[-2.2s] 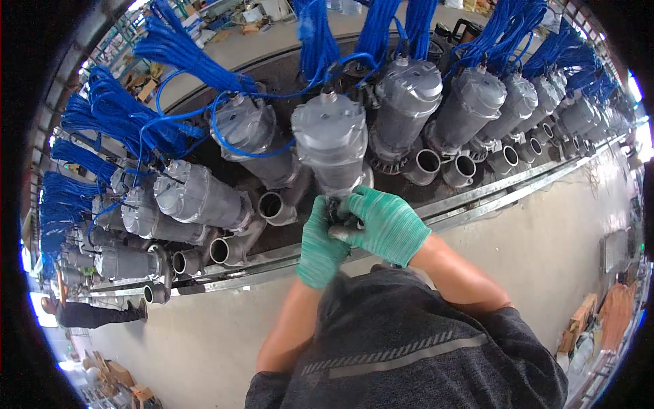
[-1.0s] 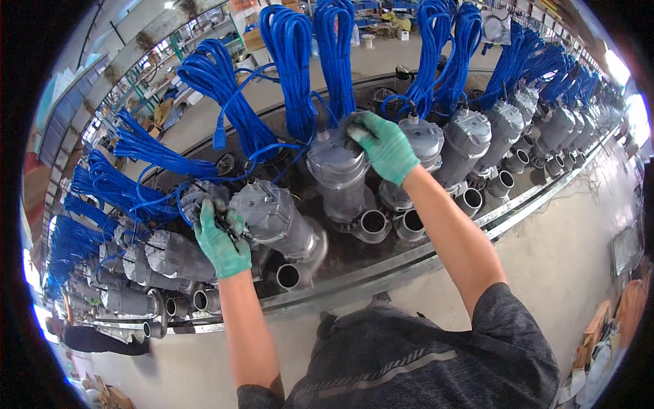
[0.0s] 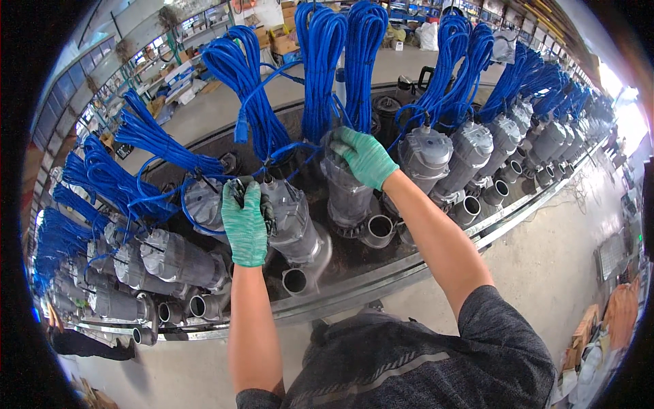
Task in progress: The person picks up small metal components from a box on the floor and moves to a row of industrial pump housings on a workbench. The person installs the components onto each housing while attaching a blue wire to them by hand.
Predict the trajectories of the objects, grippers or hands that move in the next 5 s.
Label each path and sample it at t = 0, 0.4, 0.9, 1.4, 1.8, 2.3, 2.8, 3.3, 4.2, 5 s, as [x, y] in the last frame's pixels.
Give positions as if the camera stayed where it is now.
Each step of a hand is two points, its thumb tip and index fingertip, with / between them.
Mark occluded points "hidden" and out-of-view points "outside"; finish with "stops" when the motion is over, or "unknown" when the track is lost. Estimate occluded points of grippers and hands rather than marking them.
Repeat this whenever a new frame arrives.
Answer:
right hand: [333, 146]/[330, 138] [333, 151]/[336, 141] [334, 155]/[338, 149] [334, 154]/[340, 145] [329, 142]/[329, 128] [330, 141]/[333, 132] [323, 146]/[339, 136] [346, 139]/[328, 132] [336, 150]/[336, 135] [331, 141]/[330, 136]

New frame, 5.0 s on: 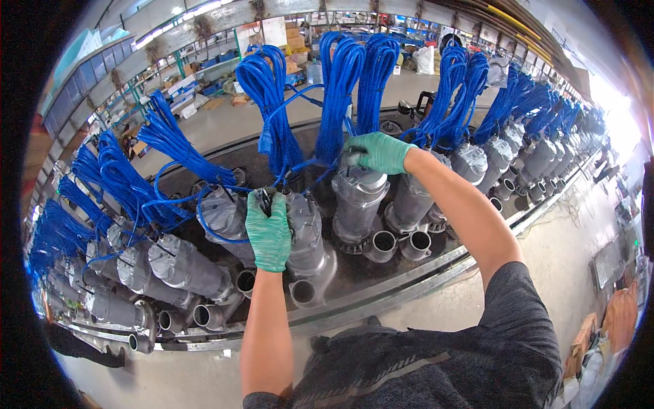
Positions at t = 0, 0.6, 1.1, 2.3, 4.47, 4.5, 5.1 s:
right hand: [345, 160]/[343, 155] [352, 164]/[341, 161] [327, 163]/[327, 147] [350, 165]/[341, 153] [331, 156]/[346, 157] [333, 155]/[349, 158] [343, 167]/[331, 154]

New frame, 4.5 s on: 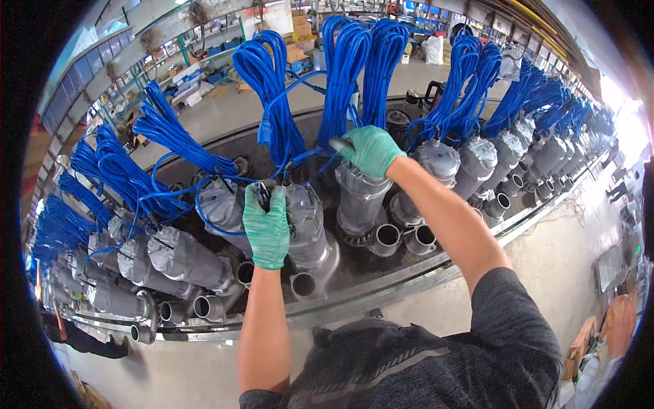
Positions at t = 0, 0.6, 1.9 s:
right hand: [334, 144]/[352, 148] [345, 158]/[333, 143] [333, 146]/[332, 149]

